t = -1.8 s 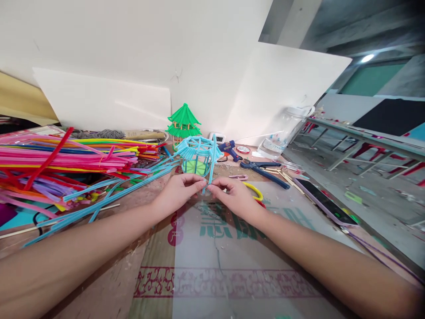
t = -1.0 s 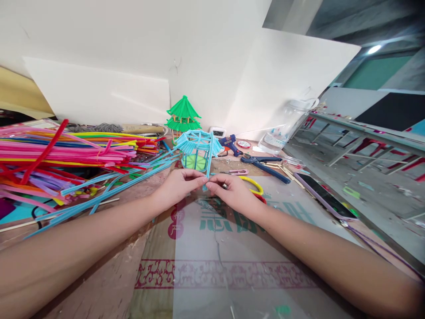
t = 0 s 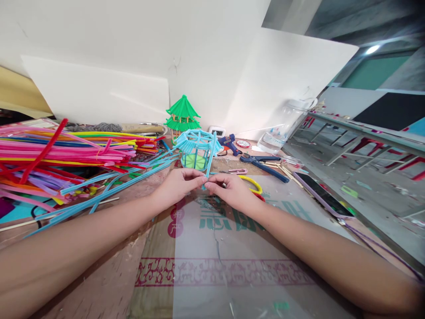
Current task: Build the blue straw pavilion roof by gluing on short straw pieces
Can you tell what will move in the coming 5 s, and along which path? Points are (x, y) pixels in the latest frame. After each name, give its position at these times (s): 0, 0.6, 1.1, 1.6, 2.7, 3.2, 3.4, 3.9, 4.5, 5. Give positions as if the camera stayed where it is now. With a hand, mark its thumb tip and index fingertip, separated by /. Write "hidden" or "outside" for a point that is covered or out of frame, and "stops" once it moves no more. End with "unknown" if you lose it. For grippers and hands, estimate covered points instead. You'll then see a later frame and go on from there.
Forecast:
red and yellow scissors: (252, 186) (252, 186) (252, 186) (252, 186) (238, 190) (247, 179) (265, 177) (263, 184) (251, 187) (252, 190)
right hand: (206, 184)/(209, 193) (205, 186)/(210, 196) (205, 186)/(209, 194) (203, 190)/(216, 191) (245, 193)/(225, 180) (245, 183)/(233, 167) (256, 183)/(247, 169) (256, 196)/(243, 179) (243, 202)/(235, 182) (245, 202)/(240, 190)

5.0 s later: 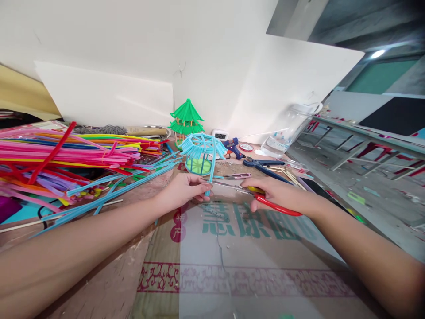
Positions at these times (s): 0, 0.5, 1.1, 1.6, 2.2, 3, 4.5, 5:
red and yellow scissors: (256, 195) (257, 194) (256, 195) (256, 195) (264, 193) (250, 202) (265, 198) (265, 198)
light blue straw strip: (212, 167) (213, 167) (213, 167) (213, 167) (219, 180) (219, 180) (212, 170) (211, 171)
left hand: (217, 188)/(210, 192) (216, 187)/(209, 192) (216, 187)/(209, 192) (216, 186)/(209, 191) (213, 182)/(208, 186) (206, 180)/(210, 183) (211, 185)/(211, 193) (211, 184)/(209, 193)
right hand: (249, 207)/(244, 195) (254, 208)/(253, 202) (253, 210)/(253, 203) (251, 207)/(254, 204) (260, 206)/(253, 196) (252, 200)/(241, 197) (210, 181)/(212, 183) (210, 181)/(211, 179)

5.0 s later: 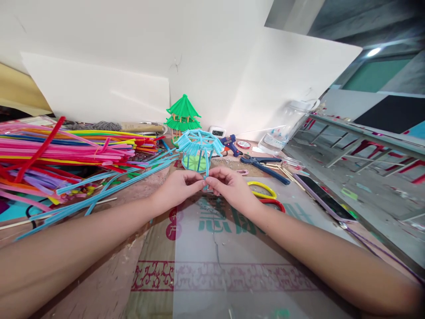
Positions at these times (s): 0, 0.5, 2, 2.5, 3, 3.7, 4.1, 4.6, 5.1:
right hand: (206, 178)/(207, 176) (206, 178)/(211, 179) (205, 179)/(209, 180) (206, 178)/(207, 177) (206, 177)/(210, 178) (206, 178)/(208, 178) (206, 179)/(208, 178) (208, 180)/(208, 176) (216, 193)/(218, 189)

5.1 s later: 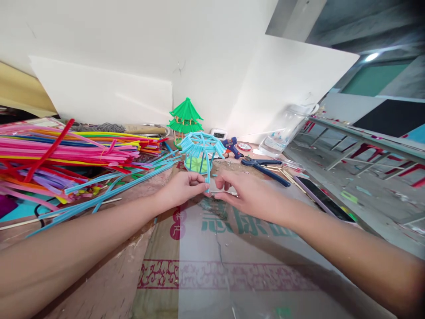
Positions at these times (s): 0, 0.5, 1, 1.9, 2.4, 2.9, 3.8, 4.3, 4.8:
red and yellow scissors: (257, 198) (250, 200) (255, 206) (265, 190) (257, 193) (257, 193) (265, 188) (252, 198) (243, 199)
light blue straw strip: (209, 168) (210, 169) (205, 166) (211, 169) (212, 169) (213, 168) (217, 177) stops
left hand: (213, 186)/(208, 190) (211, 185)/(206, 189) (209, 179)/(203, 184) (212, 187)/(205, 189) (212, 187)/(205, 190) (213, 189)/(205, 192) (209, 181)/(203, 185) (204, 174)/(202, 174) (205, 173)/(202, 176)
right hand: (219, 194)/(221, 190) (257, 203)/(234, 189) (262, 211)/(243, 198) (259, 199)/(243, 182) (255, 208)/(242, 194) (253, 205)/(245, 199) (259, 200)/(251, 190) (257, 204)/(238, 194) (233, 189)/(228, 191)

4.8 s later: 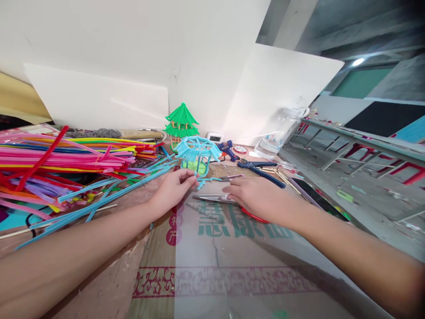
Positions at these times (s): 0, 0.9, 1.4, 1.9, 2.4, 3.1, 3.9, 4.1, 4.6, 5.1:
red and yellow scissors: (236, 202) (256, 197) stops
light blue straw strip: (214, 179) (210, 171) (204, 176) (204, 177) (205, 175) (202, 178) (210, 173) (210, 172) (212, 174) (214, 173)
left hand: (200, 176)/(198, 180) (204, 181)/(201, 186) (204, 184)/(202, 188) (204, 185)/(202, 186) (204, 184)/(202, 186) (206, 182)/(200, 190) (209, 187)/(206, 193) stops
right hand: (228, 192)/(223, 194) (209, 181)/(208, 182) (203, 187)/(203, 190) (202, 187)/(202, 190) (200, 190)/(199, 195) (200, 190)/(202, 199) (205, 182)/(202, 183) (204, 182)/(201, 183) (208, 176)/(209, 184) (205, 180)/(208, 185)

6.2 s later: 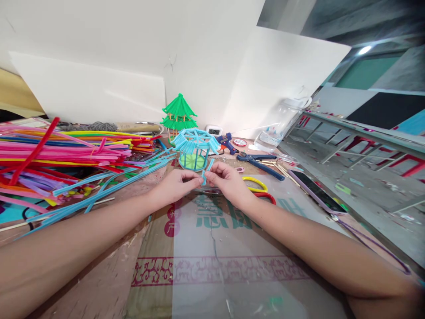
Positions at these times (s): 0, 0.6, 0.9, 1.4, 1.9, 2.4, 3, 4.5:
red and yellow scissors: (256, 189) (256, 189) (256, 189) (256, 189) (256, 189) (256, 189) (256, 189) (241, 194)
right hand: (203, 173)/(210, 176) (205, 172)/(204, 178) (202, 175)/(205, 182) (205, 171)/(205, 179) (202, 175)/(208, 180) (201, 176)/(207, 181) (204, 171)/(208, 175) (253, 199)/(231, 189)

